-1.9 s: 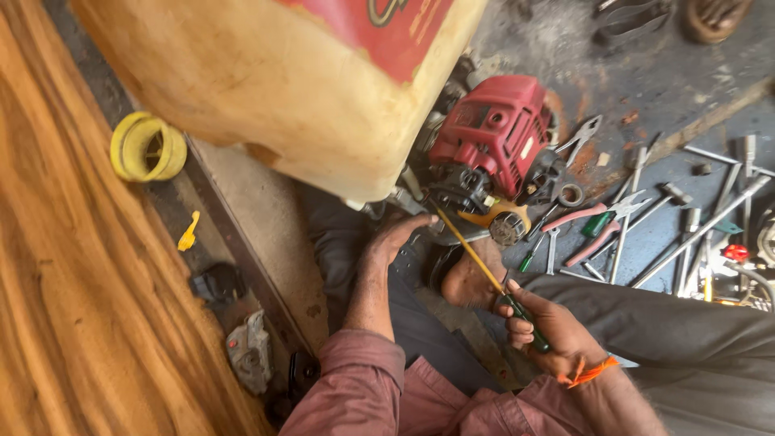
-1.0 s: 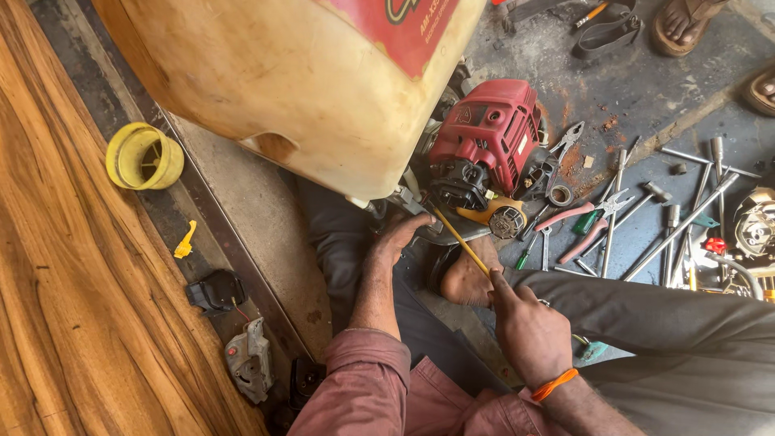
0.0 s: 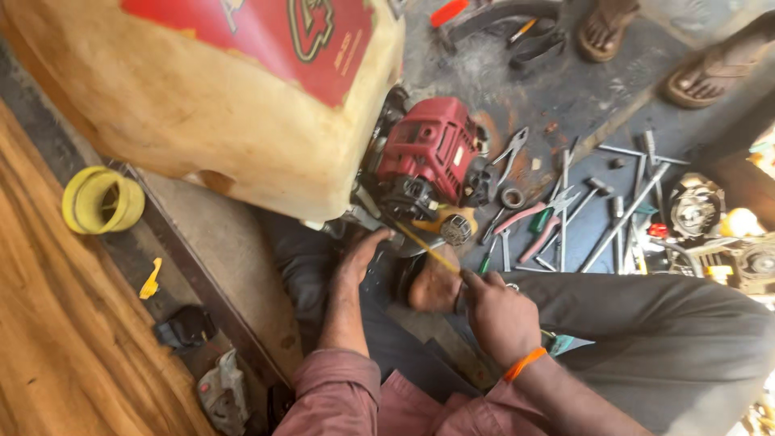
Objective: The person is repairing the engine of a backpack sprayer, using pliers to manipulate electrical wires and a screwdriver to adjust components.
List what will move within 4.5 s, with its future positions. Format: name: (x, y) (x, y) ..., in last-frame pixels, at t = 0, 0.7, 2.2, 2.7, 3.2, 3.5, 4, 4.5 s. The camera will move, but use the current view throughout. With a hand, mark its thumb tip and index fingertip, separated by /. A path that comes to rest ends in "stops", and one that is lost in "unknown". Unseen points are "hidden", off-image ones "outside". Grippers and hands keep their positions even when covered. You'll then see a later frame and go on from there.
long screwdriver with yellow shaft and green handle: (458, 270) (463, 265) (569, 188) stops
pliers with pink handles: (541, 220) (541, 220) (590, 186) (463, 304) (417, 244) (419, 244) (413, 241) (411, 242)
left hand: (390, 230)/(389, 226) (390, 225)/(379, 218) (364, 226)/(357, 220) (375, 223)/(371, 220) (391, 228)/(386, 220) (391, 228)/(381, 219) stops
right hand: (463, 298)/(462, 275) (473, 284)/(472, 266) (610, 204)/(591, 195) (472, 327)/(465, 316) (422, 265)/(413, 234) (428, 266)/(414, 235) (420, 262)/(415, 237) (419, 266)/(404, 232)

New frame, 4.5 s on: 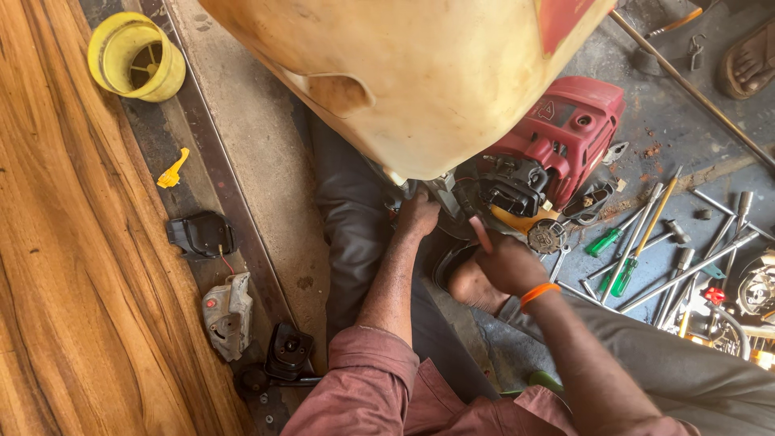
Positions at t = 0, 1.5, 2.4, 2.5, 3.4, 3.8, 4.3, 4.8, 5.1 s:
right hand: (476, 254)/(471, 214) (483, 245)/(481, 218) (481, 244)/(482, 218) (482, 243)/(484, 218) (478, 229)/(479, 235) (477, 246)/(476, 217) (477, 232)/(479, 239) (472, 235)/(478, 221) (469, 247)/(471, 219)

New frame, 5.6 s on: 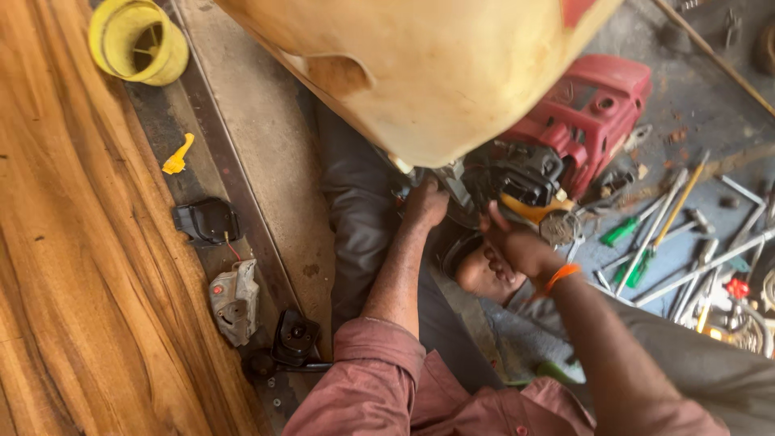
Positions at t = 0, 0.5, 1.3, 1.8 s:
right hand: (486, 214)/(479, 239) (486, 236)/(490, 213) (477, 244)/(475, 218) (483, 231)/(489, 208)

